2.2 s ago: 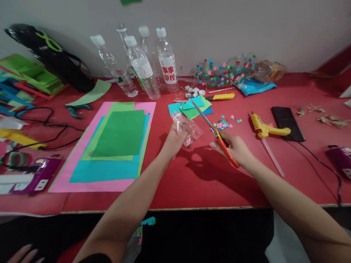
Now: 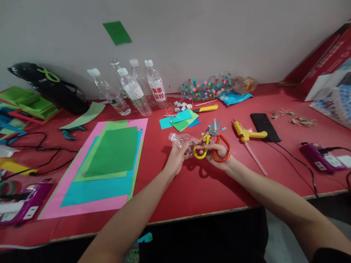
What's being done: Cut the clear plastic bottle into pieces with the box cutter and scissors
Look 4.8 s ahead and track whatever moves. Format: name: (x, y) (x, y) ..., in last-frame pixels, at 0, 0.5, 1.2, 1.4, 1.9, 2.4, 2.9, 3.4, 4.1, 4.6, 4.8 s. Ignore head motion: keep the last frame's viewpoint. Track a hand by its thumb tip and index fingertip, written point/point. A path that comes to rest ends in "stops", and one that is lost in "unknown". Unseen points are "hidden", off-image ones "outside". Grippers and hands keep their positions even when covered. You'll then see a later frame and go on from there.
clear plastic bottle top section: (185, 143) (184, 142) (184, 143) (183, 144) (186, 144) (186, 145) (186, 144) (184, 143) (160, 136) (164, 136) (166, 136)
scissors with red and yellow handles: (213, 140) (214, 139) (213, 140) (216, 139) (209, 145) (208, 146) (208, 146) (208, 145) (199, 159) stops
left hand: (191, 141)/(186, 139) (191, 142)/(184, 140) (186, 138)/(183, 140) (186, 139)/(182, 140) (190, 145)/(182, 138) (191, 147)/(181, 141) (191, 146)/(177, 133) (187, 143)/(179, 138) (164, 131)/(161, 132) (168, 132)/(164, 134) (169, 133)/(165, 134)
right hand: (203, 148)/(205, 142) (205, 148)/(206, 142) (202, 149)/(203, 144) (203, 147)/(206, 142) (197, 149)/(200, 151) (197, 151)/(199, 154) (195, 151)/(199, 153) (196, 150)/(198, 153) (194, 172)/(208, 169) (190, 171)/(206, 170) (190, 170)/(205, 169)

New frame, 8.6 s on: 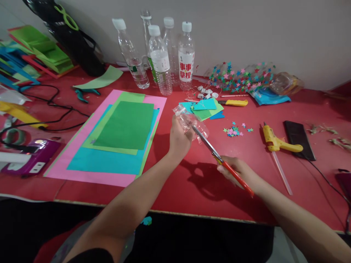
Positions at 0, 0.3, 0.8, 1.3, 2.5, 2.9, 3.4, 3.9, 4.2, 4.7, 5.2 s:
clear plastic bottle top section: (189, 123) (191, 124) (190, 125) (192, 126) (189, 122) (211, 140) (211, 142) (210, 143) (191, 124) (185, 122) (187, 124)
scissors with red and yellow handles: (220, 159) (220, 158) (220, 159) (221, 158) (229, 149) (235, 142) (230, 144) (226, 150) (230, 148) (223, 155) (223, 156)
right hand: (214, 168)/(227, 173) (215, 168)/(226, 173) (214, 167)/(227, 174) (215, 166)/(226, 175) (220, 155)/(230, 165) (225, 152)/(235, 154) (224, 154)/(233, 155) (220, 155)/(231, 157) (222, 165)/(231, 162) (217, 170)/(231, 170) (217, 167)/(228, 169)

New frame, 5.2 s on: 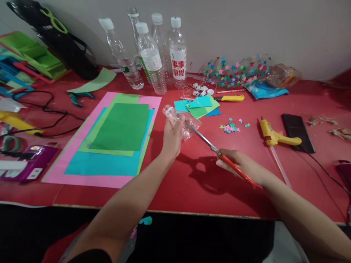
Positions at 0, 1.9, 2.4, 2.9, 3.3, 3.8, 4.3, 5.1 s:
clear plastic bottle top section: (181, 122) (182, 120) (186, 124) (187, 124) (188, 124) (190, 125) (190, 126) (206, 135)
scissors with red and yellow handles: (219, 153) (219, 152) (219, 153) (219, 153) (219, 154) (220, 153) (219, 153) (229, 138)
left hand: (184, 114)/(181, 117) (187, 116)/(181, 115) (190, 120)/(185, 116) unknown
right hand: (213, 164)/(224, 166) (213, 163)/(227, 166) (213, 164)/(227, 168) (213, 164)/(227, 169) (212, 165)/(228, 168) (212, 164)/(228, 168) (211, 163)/(226, 168) (216, 146)/(225, 150)

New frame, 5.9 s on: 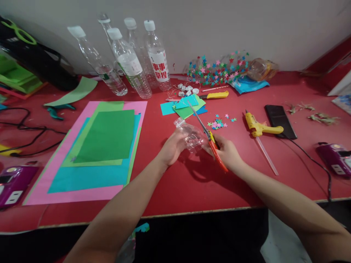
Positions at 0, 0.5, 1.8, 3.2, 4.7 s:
clear plastic bottle top section: (191, 136) (187, 136) (163, 124) (164, 123) (169, 126)
scissors with red and yellow handles: (211, 140) (204, 145) (205, 152) stops
left hand: (189, 134)/(192, 129) (191, 132)/(188, 130) (166, 116)/(168, 117) (167, 117)/(168, 118) (174, 120)/(173, 120)
right hand: (199, 145)/(213, 148) (197, 152)/(211, 152) (200, 165)/(212, 164) stops

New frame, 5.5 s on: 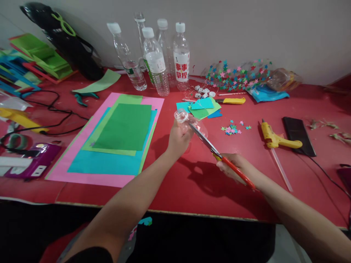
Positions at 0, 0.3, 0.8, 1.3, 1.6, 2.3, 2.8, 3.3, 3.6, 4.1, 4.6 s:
clear plastic bottle top section: (189, 127) (189, 128) (190, 124) (209, 137) (210, 139) (208, 139) (208, 139) (207, 137) (207, 136) (208, 139) (196, 129)
scissors with red and yellow handles: (220, 156) (220, 156) (229, 146) (232, 138) (234, 137) (229, 142) (228, 142) (232, 139) (227, 143) (217, 155) (226, 151)
left hand: (198, 124)/(194, 121) (196, 124)/(194, 120) (193, 123)/(190, 118) (211, 140)/(210, 128) (206, 138)/(212, 131) (207, 138)/(210, 132) (207, 138)/(211, 132) (207, 136)/(210, 132) (209, 137)/(207, 130) (212, 142)/(208, 132) (199, 125)/(197, 122)
right hand: (212, 165)/(228, 170) (211, 165)/(228, 170) (219, 152)/(230, 162) (217, 146)/(229, 151) (219, 145)/(230, 151) (215, 150)/(226, 154) (215, 149)/(225, 154) (218, 147)/(226, 152) (215, 151)/(224, 156) (212, 161)/(221, 163) (216, 161)/(226, 162)

